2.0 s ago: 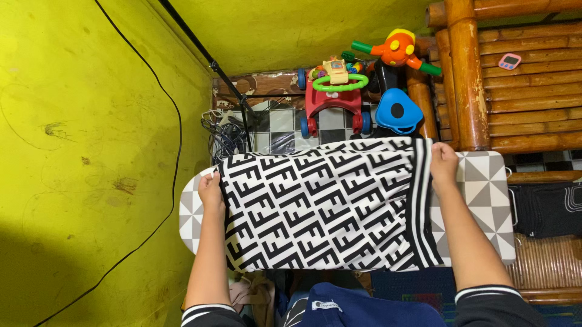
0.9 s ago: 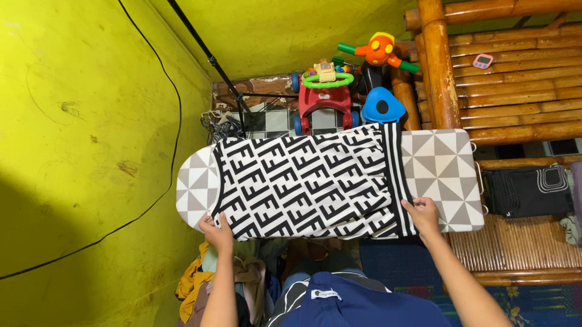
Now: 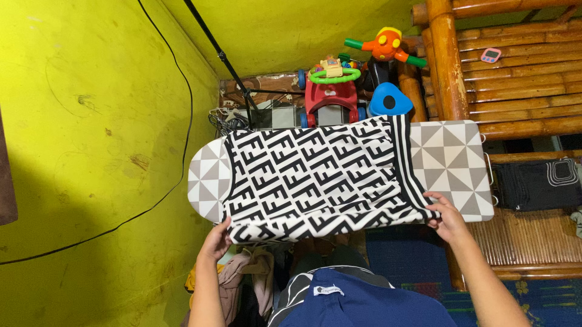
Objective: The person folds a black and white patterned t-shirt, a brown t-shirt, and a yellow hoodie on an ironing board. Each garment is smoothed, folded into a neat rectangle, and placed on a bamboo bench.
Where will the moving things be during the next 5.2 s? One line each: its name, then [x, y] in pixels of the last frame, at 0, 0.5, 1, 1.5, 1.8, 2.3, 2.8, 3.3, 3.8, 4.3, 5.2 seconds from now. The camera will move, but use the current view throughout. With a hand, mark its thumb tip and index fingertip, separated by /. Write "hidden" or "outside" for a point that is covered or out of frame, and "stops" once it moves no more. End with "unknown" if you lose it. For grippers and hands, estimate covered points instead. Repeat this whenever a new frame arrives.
black and white patterned shirt: [320, 180] [321, 171] [332, 174] [333, 172] [333, 170] [327, 166] [325, 165] [325, 165] [324, 164] [326, 167] [332, 166]
left hand: [230, 216]/[238, 220] [247, 189]/[249, 190] [252, 201]/[241, 190] [250, 197]/[247, 192] [252, 195]/[247, 190] [247, 190]/[245, 188] [247, 193]/[242, 186] [239, 193]/[237, 190] [239, 198]/[237, 194] [238, 204]/[235, 202] [259, 136]/[254, 128]
right hand: [426, 202]/[424, 197] [410, 177]/[420, 176] [300, 225]/[309, 224] [336, 152]/[334, 147] [338, 208]/[344, 205] [394, 152]/[393, 151] [414, 180]/[409, 196] [419, 164]/[419, 158] [410, 179]/[419, 172] [417, 178]/[423, 178] [385, 120]/[390, 113]

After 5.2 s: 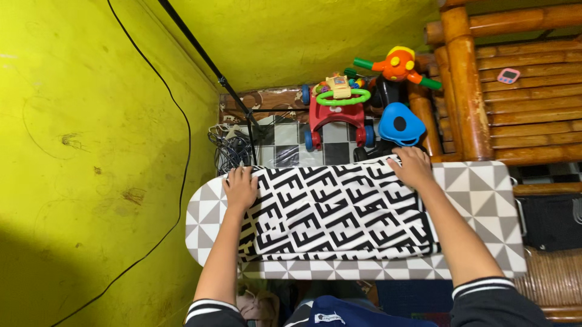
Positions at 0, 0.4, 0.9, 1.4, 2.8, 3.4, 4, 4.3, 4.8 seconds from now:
black and white patterned shirt: [335, 210] [336, 219] [334, 201] [325, 216] [327, 212] [324, 217] [322, 221] [322, 219] [320, 224]
left hand: [255, 177]/[249, 168] [257, 175]/[250, 174] [243, 151]/[245, 148] [240, 206]/[241, 202] [246, 213]/[247, 210] [243, 206]/[244, 203] [304, 235]/[303, 225] [299, 247]/[300, 236] [367, 249]/[366, 226]
right hand: [390, 160]/[395, 151] [387, 170]/[392, 173] [409, 151]/[411, 148] [408, 208]/[401, 203] [321, 199]/[308, 201] [387, 198]/[376, 183] [406, 205]/[402, 199] [416, 218]/[427, 215] [409, 223]/[424, 211]

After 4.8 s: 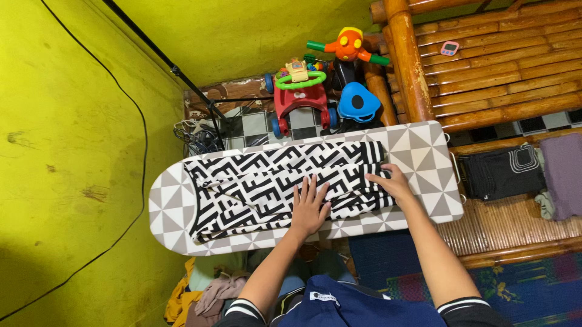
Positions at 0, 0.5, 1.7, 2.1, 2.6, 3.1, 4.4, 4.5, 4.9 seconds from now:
black and white patterned shirt: [286, 189] [259, 190] [226, 198] [231, 181] [249, 177] [264, 196] [489, 298] [517, 313] outside
left hand: [329, 205]/[326, 184] [293, 172]/[313, 161] [209, 206]/[192, 191] [225, 176]/[240, 173] [216, 166]/[245, 160] [256, 198]/[247, 190] [450, 265]/[439, 243] [470, 280]/[457, 254] [561, 300]/[538, 261]
right hand: [368, 178]/[384, 168] [325, 186]/[323, 166] [267, 190]/[285, 177] [250, 182]/[249, 168] [263, 216]/[243, 212] [296, 201]/[304, 187] [497, 259]/[484, 257] [522, 276]/[507, 270] outside

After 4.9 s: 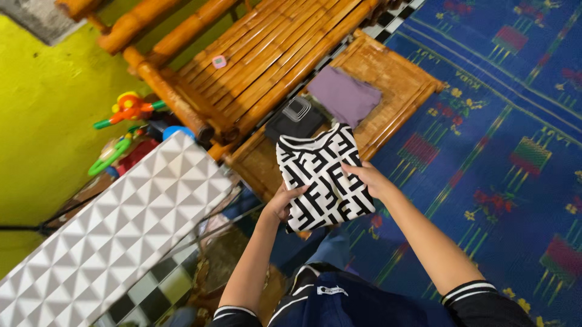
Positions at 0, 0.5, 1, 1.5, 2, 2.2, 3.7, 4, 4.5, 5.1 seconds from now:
black and white patterned shirt: [324, 180] [377, 106] [380, 78] [367, 76] [332, 85] [327, 86] [332, 91] [332, 91] [332, 91] hidden
left hand: [306, 190]/[298, 173] [355, 121]/[351, 119] [365, 97]/[352, 95] [357, 97]/[344, 98] [330, 111]/[317, 114] [331, 114]/[320, 119] [333, 155]/[323, 152] [305, 198]/[295, 195] [243, 281]/[236, 277] outside
right hand: [343, 167]/[340, 166] [384, 106]/[382, 107] [381, 80]/[377, 86] [368, 79]/[363, 83] [344, 89]/[340, 86] [345, 92]/[344, 89] [329, 153]/[328, 156] [295, 197]/[296, 201] [235, 272]/[232, 272] [186, 324]/[186, 323]

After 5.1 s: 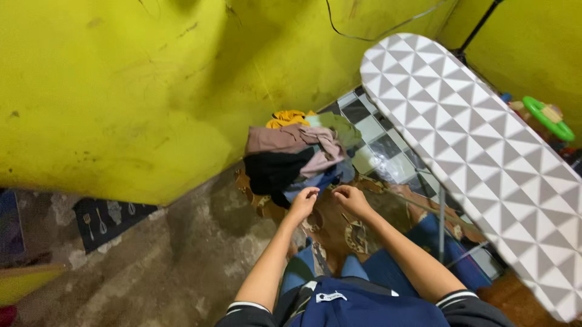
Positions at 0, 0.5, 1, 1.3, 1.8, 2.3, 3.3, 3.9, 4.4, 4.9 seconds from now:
brown t-shirt: [275, 139] [275, 139] [275, 139] [275, 139] [265, 123] [259, 125] [267, 103] [424, 138] [512, 173] [504, 200]
left hand: [316, 193]/[319, 188] [280, 167]/[283, 161] [271, 166]/[276, 150] [271, 165]/[272, 157] [263, 163]/[266, 157] [255, 150]/[252, 133] [240, 70]/[245, 60] [401, 115]/[417, 107] [464, 140]/[472, 141] [503, 175]/[515, 178]
right hand: [336, 193]/[334, 190] [305, 168]/[311, 158] [290, 173]/[293, 167] [298, 155]/[296, 146] [291, 136]/[289, 129] [264, 141]/[267, 135] [289, 139]/[301, 119] [453, 155]/[474, 140] [551, 183]/[541, 173] [543, 187]/[542, 204]

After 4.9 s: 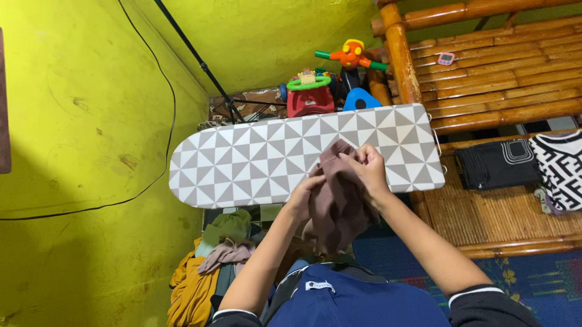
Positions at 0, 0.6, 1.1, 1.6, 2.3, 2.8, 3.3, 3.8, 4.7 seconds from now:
brown t-shirt: [336, 198] [331, 188] [343, 192] [338, 185] [343, 188] [328, 196] [314, 187] [401, 126] [322, 166]
left hand: [321, 178]/[329, 165] [291, 191]/[288, 182] [307, 227]/[301, 217] [273, 185]/[272, 180] [293, 201]/[300, 193] [262, 210]/[264, 195] [218, 171]/[229, 162] [331, 36]/[341, 26] [233, 116]/[232, 114]
right hand: [344, 156]/[356, 159] [369, 174]/[363, 173] [362, 145]/[352, 146] [386, 148]/[372, 139] [378, 150]/[366, 147] [378, 155]/[376, 155] [405, 185]/[390, 177] [513, 112]/[510, 91] [281, 195]/[277, 190]

